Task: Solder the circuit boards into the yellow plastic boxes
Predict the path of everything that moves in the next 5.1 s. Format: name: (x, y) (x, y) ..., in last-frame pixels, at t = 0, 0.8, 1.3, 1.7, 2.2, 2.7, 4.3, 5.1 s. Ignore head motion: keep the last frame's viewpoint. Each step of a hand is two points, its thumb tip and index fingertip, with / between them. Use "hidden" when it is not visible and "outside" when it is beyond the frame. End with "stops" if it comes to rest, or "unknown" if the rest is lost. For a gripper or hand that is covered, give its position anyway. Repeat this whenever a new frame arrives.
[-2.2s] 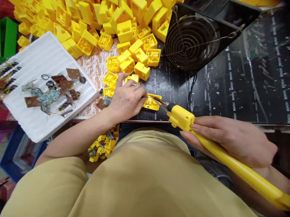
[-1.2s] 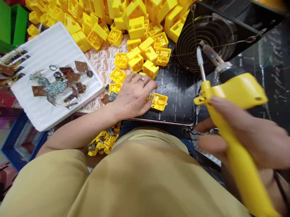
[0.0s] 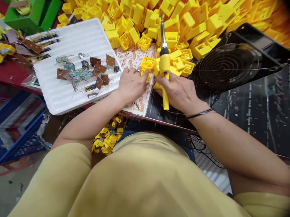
yellow soldering gun: (165, 69) (202, 93) (195, 100) (175, 101) (196, 99) (193, 90) (202, 95) (208, 125)
yellow plastic box: (146, 75) (147, 99) (142, 93) (148, 99) (164, 104) stops
yellow plastic box: hidden (166, 104) (166, 104) (166, 104) (166, 104) (170, 102) (181, 107) (179, 108)
yellow plastic box: hidden (186, 103) (181, 110) (183, 110) (186, 110) (184, 106) (193, 108) (195, 109)
left hand: (144, 86)/(147, 75) (145, 94)/(142, 94) (146, 104)/(147, 88) (142, 106)/(146, 102) (101, 64)/(105, 51) (138, 63)/(128, 72) (153, 99)/(155, 100) (157, 96)/(156, 98)
right hand: (159, 88)/(158, 81) (185, 110)/(185, 101) (177, 116)/(179, 105) (164, 114)/(164, 104) (176, 112)/(180, 96) (169, 107)/(176, 90) (177, 109)/(185, 102) (199, 127)/(202, 128)

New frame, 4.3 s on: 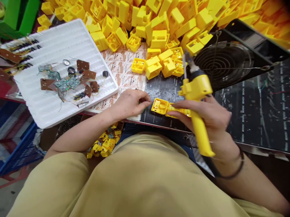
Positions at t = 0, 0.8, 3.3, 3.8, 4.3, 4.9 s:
yellow soldering gun: (195, 99) (202, 130) hidden (206, 105) (185, 101) (213, 88)
right hand: (170, 114)/(178, 107) (193, 132)/(197, 133) unknown

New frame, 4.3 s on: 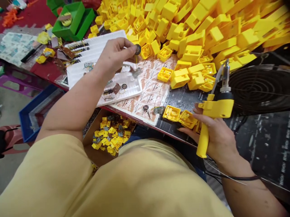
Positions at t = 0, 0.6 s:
yellow soldering gun: (210, 116) (251, 108)
right hand: (182, 127)/(192, 116) (190, 118)/(234, 106)

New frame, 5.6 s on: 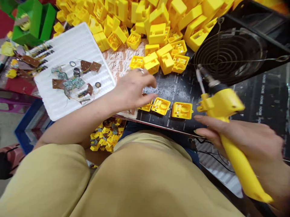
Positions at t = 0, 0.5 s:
yellow soldering gun: (224, 119) (211, 84)
yellow plastic box: (182, 110) (182, 98)
left hand: (153, 92)/(149, 90) (140, 73)/(139, 74)
right hand: (199, 132)/(199, 120) (177, 107)/(184, 91)

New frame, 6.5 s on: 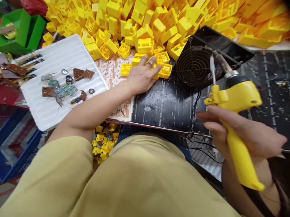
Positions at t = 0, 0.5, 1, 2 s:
yellow soldering gun: (229, 112) (198, 108) (177, 106) hidden
yellow plastic box: hidden (138, 90) (129, 92) (136, 105)
brown circuit board: (88, 74) (88, 74) (88, 74) (88, 63)
left hand: (155, 82)/(160, 69) (135, 99)/(139, 89) (136, 104)/(138, 89) (91, 60)/(85, 63)

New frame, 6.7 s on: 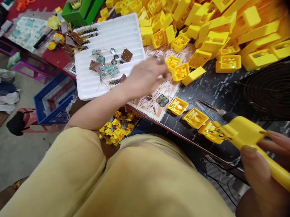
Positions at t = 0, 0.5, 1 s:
left hand: (158, 80)/(160, 81) (127, 78)/(126, 79) (173, 98)/(183, 98)

